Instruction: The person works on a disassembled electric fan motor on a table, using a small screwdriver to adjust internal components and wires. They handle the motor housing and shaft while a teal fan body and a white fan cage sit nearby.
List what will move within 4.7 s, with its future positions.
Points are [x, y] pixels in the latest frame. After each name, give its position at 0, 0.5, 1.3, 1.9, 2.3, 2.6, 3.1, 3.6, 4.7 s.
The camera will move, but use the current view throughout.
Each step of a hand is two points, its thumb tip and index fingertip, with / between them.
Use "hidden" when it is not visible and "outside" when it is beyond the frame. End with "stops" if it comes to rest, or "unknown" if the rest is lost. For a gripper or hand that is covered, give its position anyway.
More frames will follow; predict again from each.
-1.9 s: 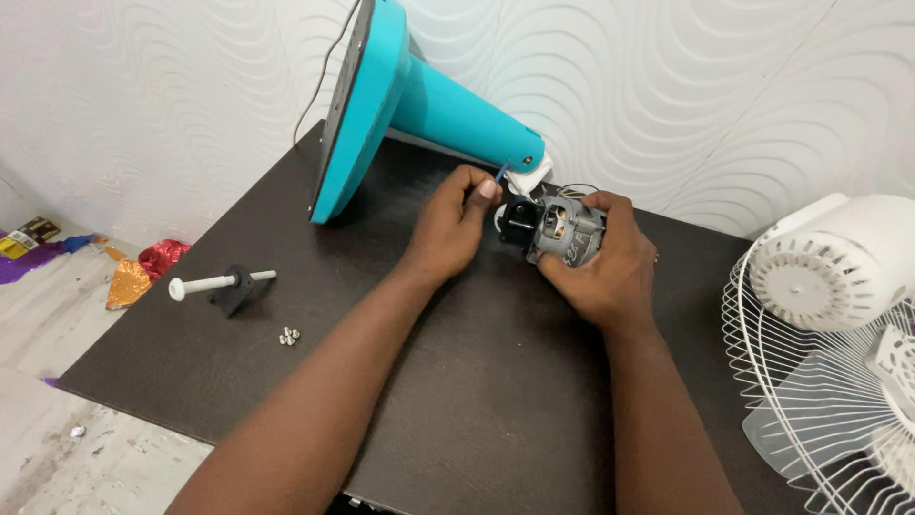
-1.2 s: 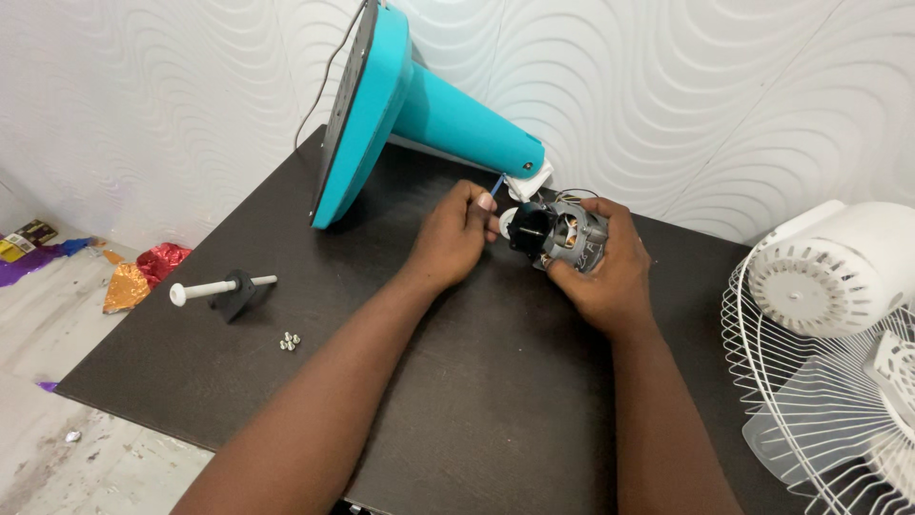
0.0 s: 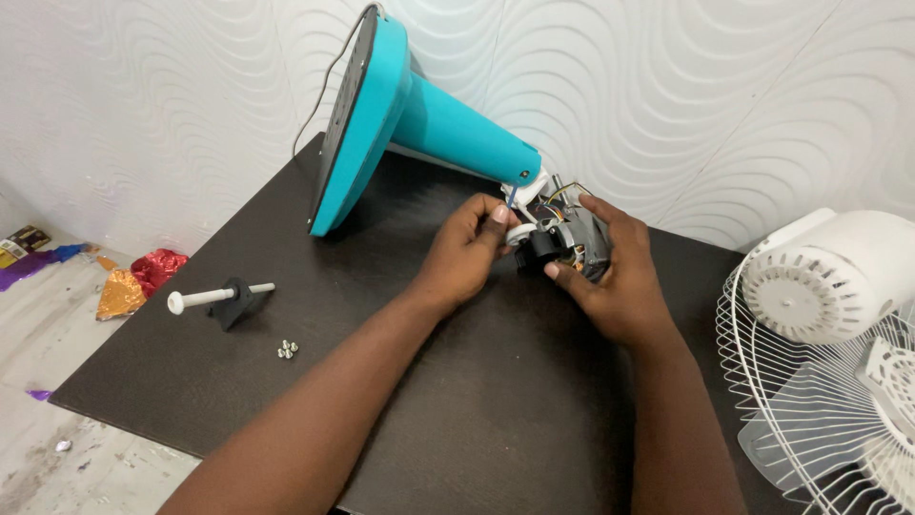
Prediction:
thin blue metal link strip: [510, 202] [516, 200] [516, 202] [527, 205] [524, 205] [530, 206] [535, 207] [520, 218] [562, 224]
left hand: [505, 209]/[513, 223] [510, 208]/[517, 220] [510, 204]/[524, 214] [518, 211]/[526, 219] [522, 213]/[526, 218] [525, 215]/[530, 217] [527, 216]/[531, 220] [524, 212]/[520, 205] [525, 226]/[536, 214]
right hand: [551, 275]/[588, 200] [549, 286]/[594, 190] [529, 281]/[581, 210] [550, 255]/[584, 225] [559, 248]/[572, 216] [578, 229]/[577, 210] [569, 227]/[560, 210] [558, 230]/[551, 212] [567, 219]/[573, 218]

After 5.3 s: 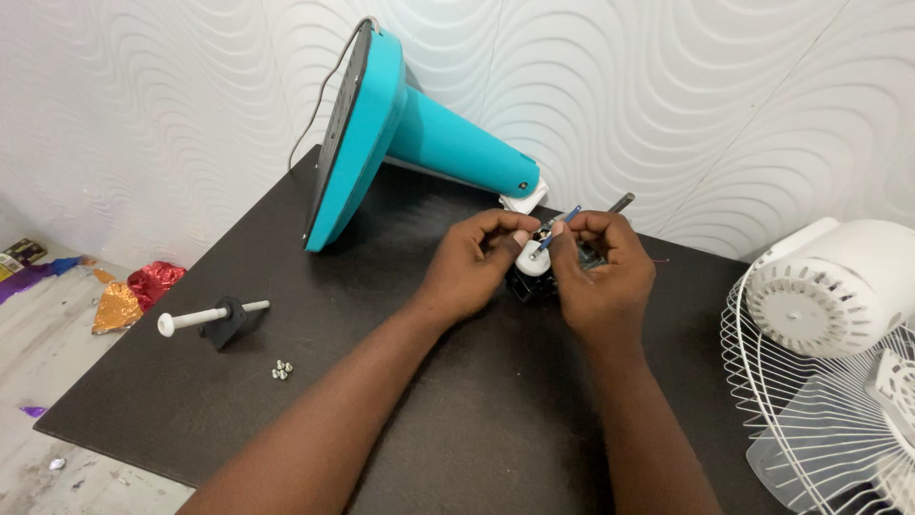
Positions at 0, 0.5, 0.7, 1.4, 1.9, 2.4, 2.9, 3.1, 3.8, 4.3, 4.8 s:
thin blue metal link strip: [558, 230] [551, 232] [549, 232] [553, 236] [560, 231] [558, 238] [540, 235] [521, 230] stops
left hand: [526, 238]/[535, 226] [525, 235]/[538, 229] [528, 236]/[543, 228] [545, 284]/[546, 226] [547, 283]/[550, 226] [529, 242]/[533, 237] [524, 232]/[527, 226] [510, 218]/[514, 209] [499, 209]/[502, 204] stops
right hand: [557, 226]/[568, 221] [542, 233]/[550, 219] [541, 237]/[553, 220] [547, 237]/[549, 231] [551, 227]/[561, 217] [553, 236]/[558, 231] [552, 244]/[552, 235] [537, 254]/[543, 240] [522, 269]/[547, 245] [521, 264]/[544, 239] [527, 264]/[550, 245]

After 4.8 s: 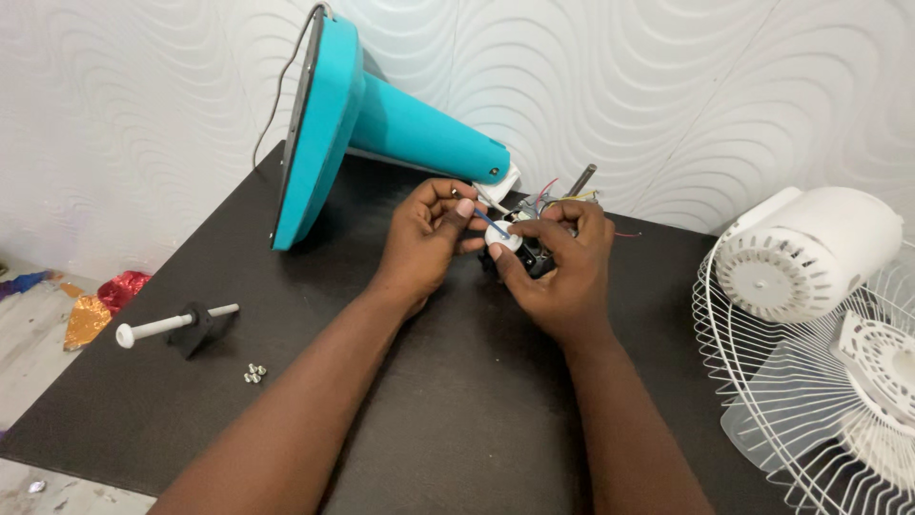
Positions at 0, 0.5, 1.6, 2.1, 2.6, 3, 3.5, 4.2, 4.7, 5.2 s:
thin blue metal link strip: [486, 220] [493, 224] [492, 228] [493, 229] [494, 230] stops
left hand: [469, 203]/[473, 196] [475, 207]/[478, 201] [471, 207]/[478, 203] [473, 210]/[480, 205] [474, 212]/[478, 211] [478, 221]/[473, 214] [483, 224]/[488, 217] [469, 222]/[486, 218] [473, 223]/[488, 215] [465, 225]/[482, 219]
right hand: [494, 251]/[515, 231] [499, 257]/[526, 236] stops

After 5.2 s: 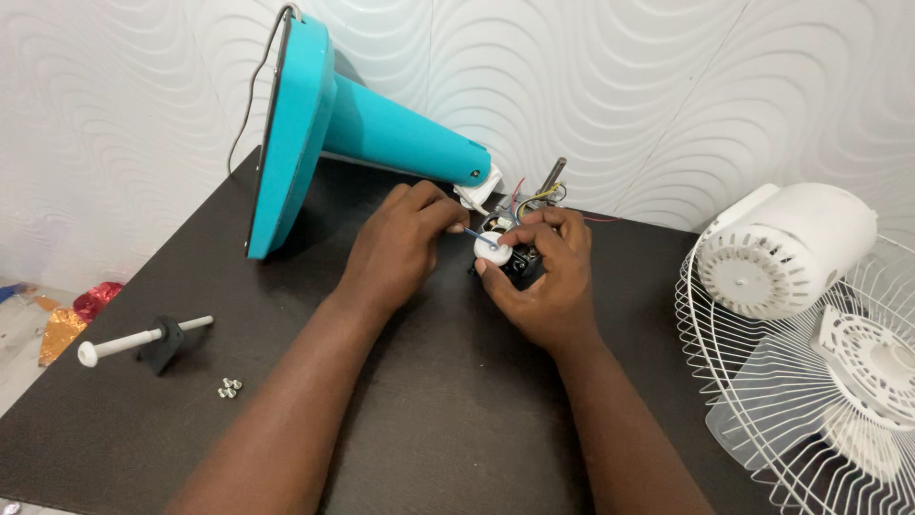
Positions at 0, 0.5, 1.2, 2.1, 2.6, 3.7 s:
right hand: [481, 267]/[506, 243] [473, 266]/[509, 242] [476, 270]/[509, 227] [470, 257]/[514, 224] stops

